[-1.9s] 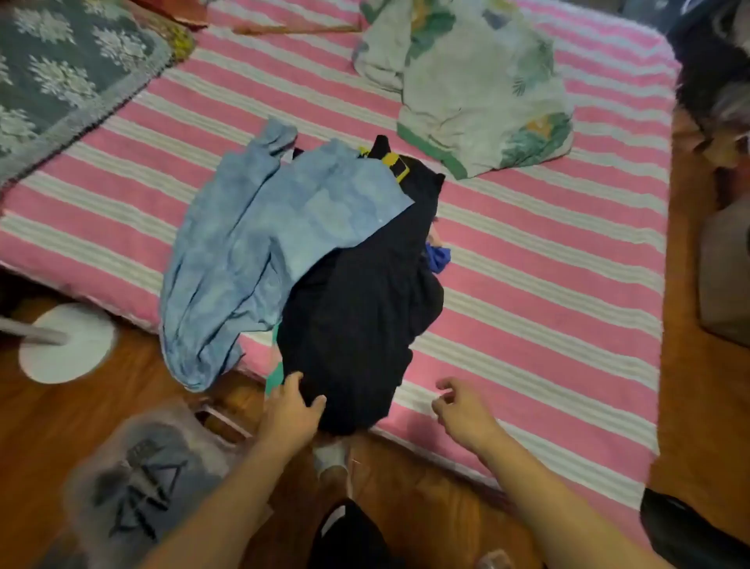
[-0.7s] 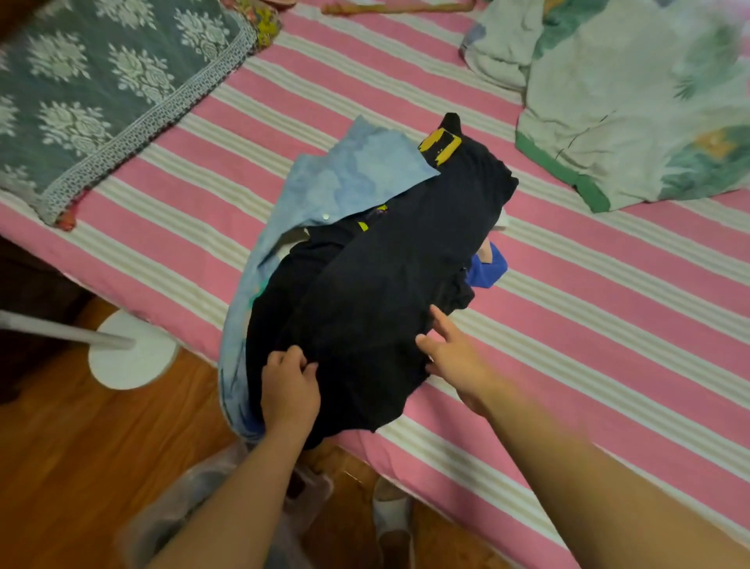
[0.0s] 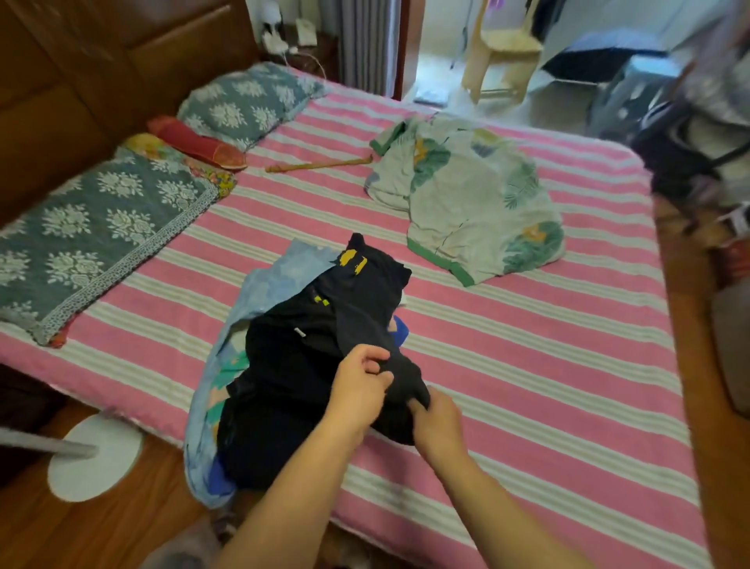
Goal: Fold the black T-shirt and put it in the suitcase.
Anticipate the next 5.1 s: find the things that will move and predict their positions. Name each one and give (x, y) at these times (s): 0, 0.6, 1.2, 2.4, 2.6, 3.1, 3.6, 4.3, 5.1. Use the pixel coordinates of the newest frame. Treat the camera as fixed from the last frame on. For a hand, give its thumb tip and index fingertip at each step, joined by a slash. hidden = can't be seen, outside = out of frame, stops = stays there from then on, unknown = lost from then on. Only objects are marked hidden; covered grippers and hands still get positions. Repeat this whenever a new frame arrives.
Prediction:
black T-shirt with yellow GENUINE print: (369, 323) (369, 348) (485, 390) outside outside outside outside outside outside
left hand: (388, 379)/(391, 362) (340, 421)/(347, 411) (377, 457)/(377, 436) outside outside outside outside outside outside
right hand: (412, 401)/(408, 405) (428, 395)/(434, 427) (595, 391)/(569, 399) outside outside outside outside outside (689, 375)/(687, 338)

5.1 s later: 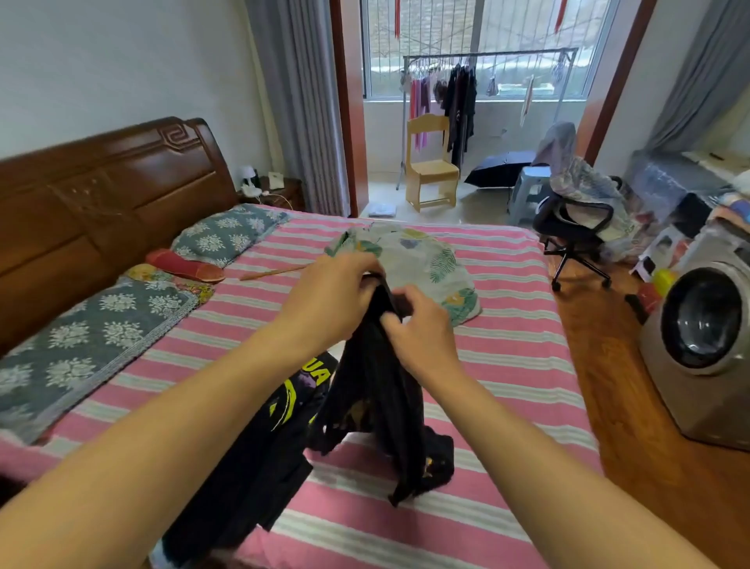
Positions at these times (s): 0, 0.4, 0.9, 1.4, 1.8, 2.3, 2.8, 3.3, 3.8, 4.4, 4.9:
black T-shirt with yellow GENUINE print: (381, 393) (353, 383) (373, 503) outside (410, 296) (463, 194) (448, 435) (444, 449) (434, 459) (440, 455) (447, 415)
left hand: (370, 275)/(385, 275) (193, 251)/(206, 240) (184, 496)/(188, 480) outside (227, 153)/(229, 141) (240, 130)/(242, 116) (306, 486)/(310, 486) (295, 529)/(290, 527) (282, 566)/(291, 542) (419, 429)/(421, 429) (468, 399)/(464, 383)
right hand: (385, 317)/(382, 301) (501, 411)/(494, 409) (557, 502)/(545, 476) outside (648, 197)/(642, 200) outside (611, 518)/(609, 525) outside outside (571, 476)/(576, 480) (527, 395)/(534, 393)

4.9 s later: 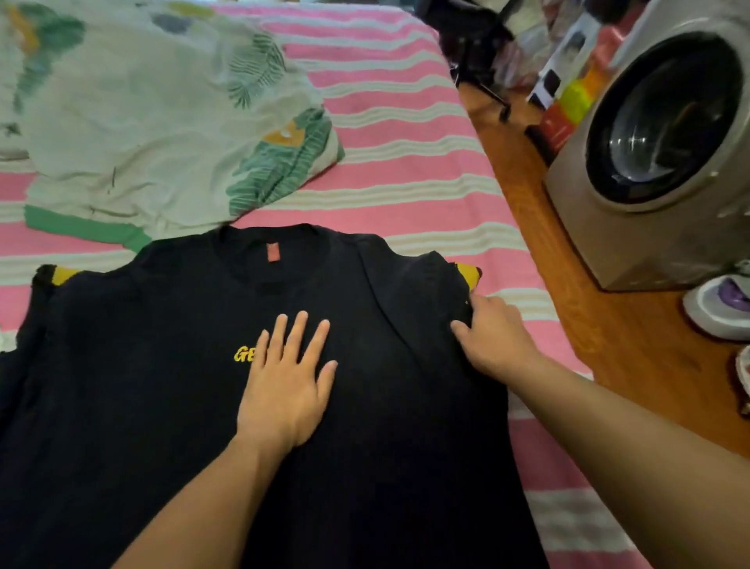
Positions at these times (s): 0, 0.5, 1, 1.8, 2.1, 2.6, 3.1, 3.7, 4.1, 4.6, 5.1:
black T-shirt with yellow GENUINE print: (281, 417) (307, 362) (303, 370) (273, 442) (258, 473) (309, 552) outside outside outside (158, 554) (196, 457)
left hand: (329, 359)/(318, 321) (328, 363)/(317, 329) (329, 362)/(318, 330) (290, 308)/(328, 332) (356, 368)/(335, 354) (355, 368)/(344, 317) (116, 344)/(147, 278) outside outside (5, 441)/(31, 479) (38, 365)/(42, 373)
right hand: (456, 319)/(466, 308) (478, 305)/(465, 292) (586, 332)/(604, 309) (393, 298)/(401, 269) outside outside outside outside outside (331, 395)/(326, 366) (323, 269)/(331, 261)

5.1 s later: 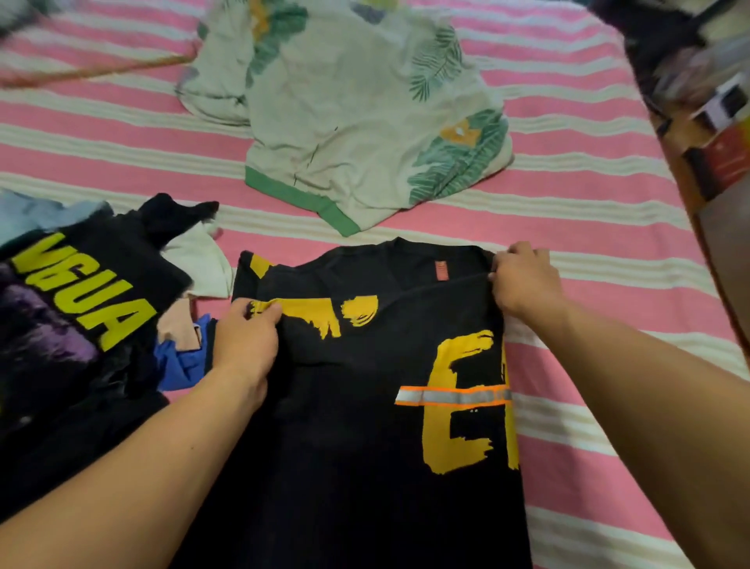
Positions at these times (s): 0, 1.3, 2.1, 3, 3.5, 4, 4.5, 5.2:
black T-shirt with yellow GENUINE print: (369, 411) (382, 401) (366, 437) (367, 419) (379, 408) (395, 415) (381, 408) (349, 526)
left hand: (279, 304)/(279, 311) (292, 313)/(296, 314) (295, 331)/(308, 319) (414, 288)/(427, 238) (375, 302)/(372, 302) (458, 301)/(458, 305) (484, 358)/(475, 321) outside
right hand: (496, 273)/(501, 266) (529, 276)/(529, 265) (337, 434)/(337, 390) (477, 411)/(471, 405) (489, 429)/(493, 429) (487, 433)/(494, 425) (528, 441)/(530, 430) (493, 483)/(504, 422)

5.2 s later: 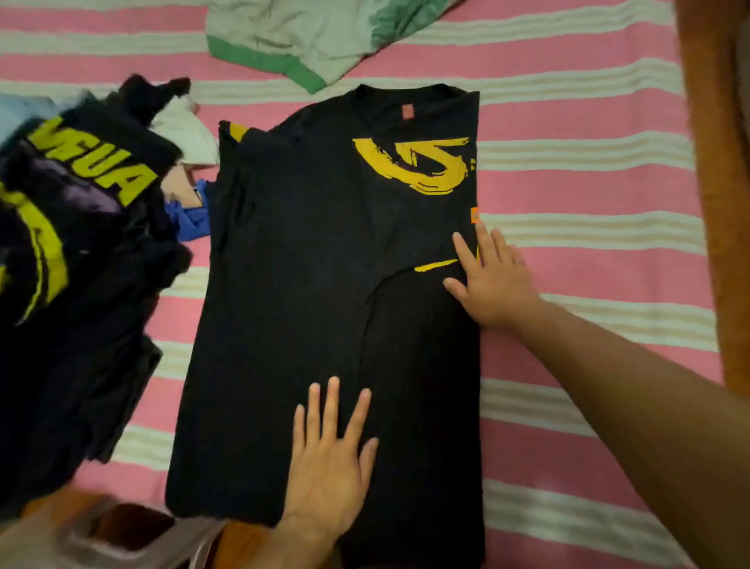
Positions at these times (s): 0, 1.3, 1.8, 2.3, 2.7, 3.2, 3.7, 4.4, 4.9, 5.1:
black T-shirt with yellow GENUINE print: (340, 323) (340, 323) (336, 319) (342, 310) (378, 330) (374, 333) (375, 338) (367, 333) (382, 335) (403, 323)
left hand: (371, 438)/(358, 394) (194, 547)/(181, 527) (198, 429)/(185, 428) (202, 426)/(196, 429) (216, 469)/(205, 454) (215, 496)/(198, 488) (210, 494)/(203, 478) (194, 514)/(185, 502) outside outside/(406, 567)
right hand: (446, 275)/(460, 232) (458, 376)/(467, 367) (217, 256)/(228, 242) (208, 187)/(210, 172) (383, 261)/(393, 251) (402, 236)/(415, 236) (394, 220)/(428, 218) (372, 231)/(393, 234) (477, 140)/(484, 137) (529, 168)/(528, 170)

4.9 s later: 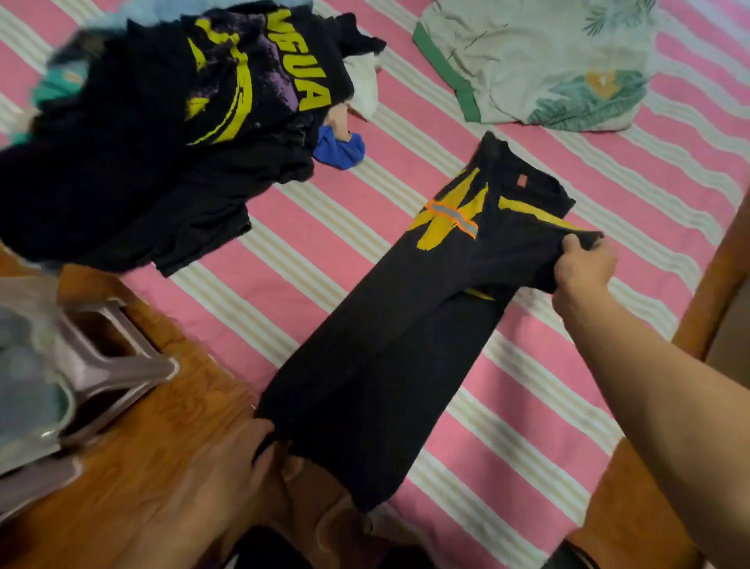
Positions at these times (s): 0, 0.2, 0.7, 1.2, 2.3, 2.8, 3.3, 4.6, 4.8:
black T-shirt with yellow GENUINE print: (416, 317) (428, 320) (441, 322) (445, 326) (440, 324) (470, 288) (481, 264) (487, 266) (487, 267)
left hand: (273, 443)/(269, 434) (355, 473)/(351, 468) (386, 486)/(372, 484) (334, 438)/(322, 425) (352, 353)/(345, 368) (514, 211)/(528, 211) (496, 159)/(498, 160) (478, 142)/(485, 141) (496, 171)/(503, 167)
right hand: (568, 238)/(572, 240) (580, 274)/(579, 275) (607, 259)/(600, 264) (512, 380)/(517, 366) (508, 386)/(511, 385) (576, 265)/(569, 284) (565, 274)/(561, 289) (571, 271)/(598, 265) (545, 283)/(569, 282)

